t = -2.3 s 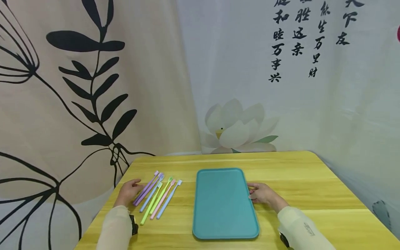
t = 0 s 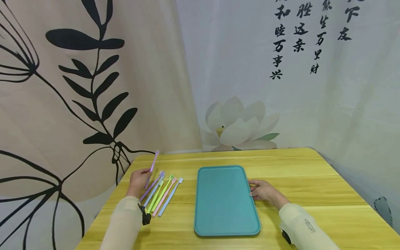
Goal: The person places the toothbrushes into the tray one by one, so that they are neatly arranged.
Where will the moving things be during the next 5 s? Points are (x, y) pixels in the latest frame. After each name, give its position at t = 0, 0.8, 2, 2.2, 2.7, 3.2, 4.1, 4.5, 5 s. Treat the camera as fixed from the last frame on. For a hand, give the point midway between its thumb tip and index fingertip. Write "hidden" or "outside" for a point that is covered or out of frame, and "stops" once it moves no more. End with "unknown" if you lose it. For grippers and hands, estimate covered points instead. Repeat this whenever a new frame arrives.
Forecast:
purple toothbrush: (151, 170) (187, 168) (228, 183) (233, 185) (239, 189) (240, 192) stops
left hand: (148, 171) (183, 169) (225, 184) (230, 187) (236, 190) (237, 193) (236, 194) (234, 188) (225, 177)

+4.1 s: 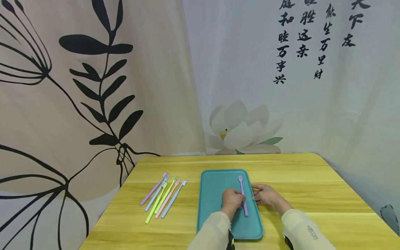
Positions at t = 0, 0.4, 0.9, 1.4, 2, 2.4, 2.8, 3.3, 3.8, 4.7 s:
left hand: (240, 197) (238, 190) (228, 180) (214, 173) (200, 168) (193, 166) (184, 163) (168, 162) (155, 167) (141, 182)

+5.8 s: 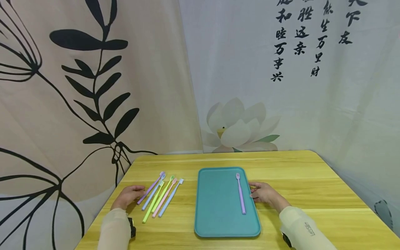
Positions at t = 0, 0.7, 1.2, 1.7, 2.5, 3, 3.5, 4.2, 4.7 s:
purple toothbrush: (151, 188) (150, 188) (150, 187) (149, 180) (167, 167) (184, 167) (203, 172) (220, 181) (228, 187)
left hand: (142, 190) (144, 191) (143, 191) (143, 183) (164, 172) (181, 172) (201, 176) (218, 186) (226, 192)

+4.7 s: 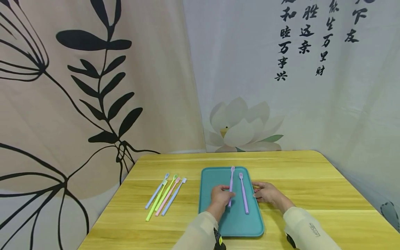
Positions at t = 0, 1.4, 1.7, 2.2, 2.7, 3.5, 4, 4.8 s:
purple toothbrush: (231, 187) (236, 194) stops
left hand: (229, 191) (232, 197) (232, 197) (231, 196) (226, 187) (216, 179) (211, 177) (190, 172)

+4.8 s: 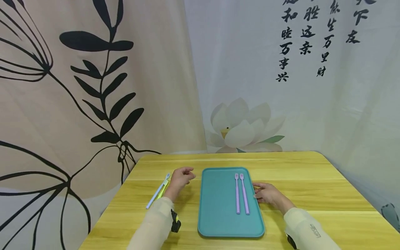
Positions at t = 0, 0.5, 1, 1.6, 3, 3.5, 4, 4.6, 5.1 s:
left hand: (191, 172) (178, 172) (166, 171) (156, 177) (155, 189) (155, 190) (156, 190) (155, 190) (151, 184)

